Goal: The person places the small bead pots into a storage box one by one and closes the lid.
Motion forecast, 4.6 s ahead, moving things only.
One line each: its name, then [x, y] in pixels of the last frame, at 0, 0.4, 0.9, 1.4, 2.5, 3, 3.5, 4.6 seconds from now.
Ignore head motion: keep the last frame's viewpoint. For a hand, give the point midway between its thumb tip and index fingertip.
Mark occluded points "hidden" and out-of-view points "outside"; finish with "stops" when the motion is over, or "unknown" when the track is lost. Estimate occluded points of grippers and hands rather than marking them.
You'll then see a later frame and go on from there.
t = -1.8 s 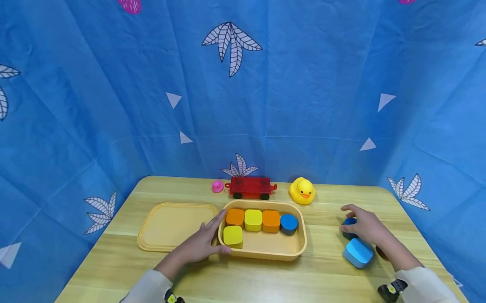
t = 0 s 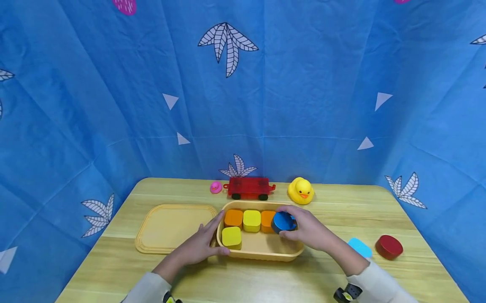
round blue bead pot: [284, 223] [265, 231] [252, 233] [250, 236] stops
right hand: [277, 220] [261, 227] [249, 232] [247, 235] [258, 229] [281, 221] [315, 223] [342, 242]

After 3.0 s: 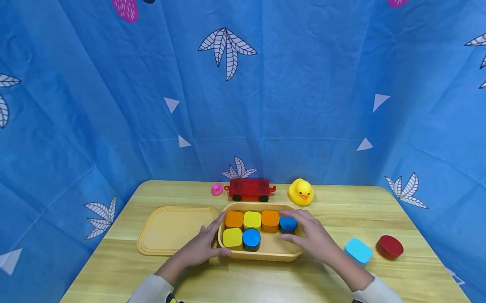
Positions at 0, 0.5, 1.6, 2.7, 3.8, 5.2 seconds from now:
square light blue bead pot: [358, 252] [358, 252] [352, 251] [329, 238] [277, 232] [268, 240]
right hand: [281, 222] [315, 224] [342, 242] [322, 232] [273, 231] [265, 240]

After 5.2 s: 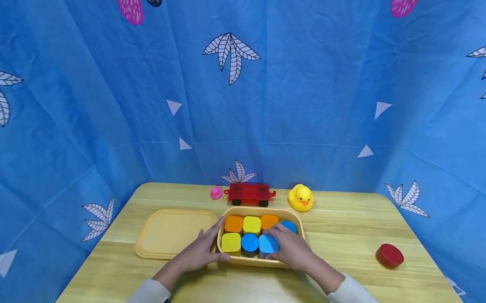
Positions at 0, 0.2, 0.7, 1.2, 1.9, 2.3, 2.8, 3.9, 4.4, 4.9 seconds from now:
round red bead pot: [390, 256] [390, 256] [390, 256] [390, 256] [390, 256] [390, 256] [385, 254] [316, 239] [300, 240] [294, 244]
right hand: [265, 245] [265, 245] [264, 244] [272, 238] [331, 227] [362, 235] [374, 248] [309, 234] [292, 236] [287, 240]

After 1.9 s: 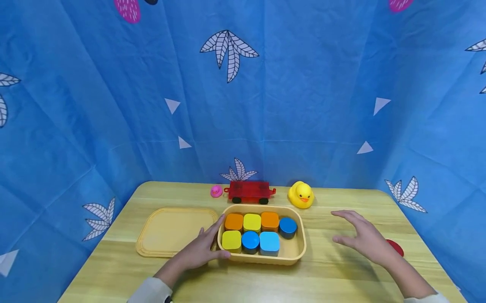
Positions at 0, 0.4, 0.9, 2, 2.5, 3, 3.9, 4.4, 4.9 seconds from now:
round red bead pot: [396, 247] [396, 247] [384, 250] [315, 236] [299, 238] [293, 241] [288, 242] [289, 243] [289, 247]
right hand: [331, 224] [361, 231] [374, 244] [308, 231] [291, 233] [286, 237] [280, 242] [279, 241] [277, 231]

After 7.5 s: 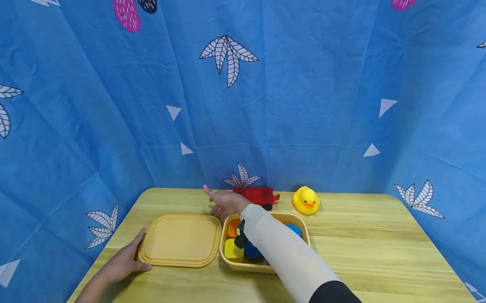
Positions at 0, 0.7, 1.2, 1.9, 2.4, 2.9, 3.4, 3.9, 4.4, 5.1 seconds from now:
beige storage box lid: [180, 241] [176, 236] [175, 223] [219, 223] [246, 227] [251, 221] [264, 238] [265, 245] [266, 249] [265, 250]
left hand: [153, 245] [147, 243] [144, 233] [186, 232] [209, 223] [218, 221] [223, 228] [227, 237] stops
right hand: [209, 195] [212, 188] [215, 187] [254, 203] [286, 207] [296, 222] [311, 243] [306, 248] [305, 256] [305, 248]

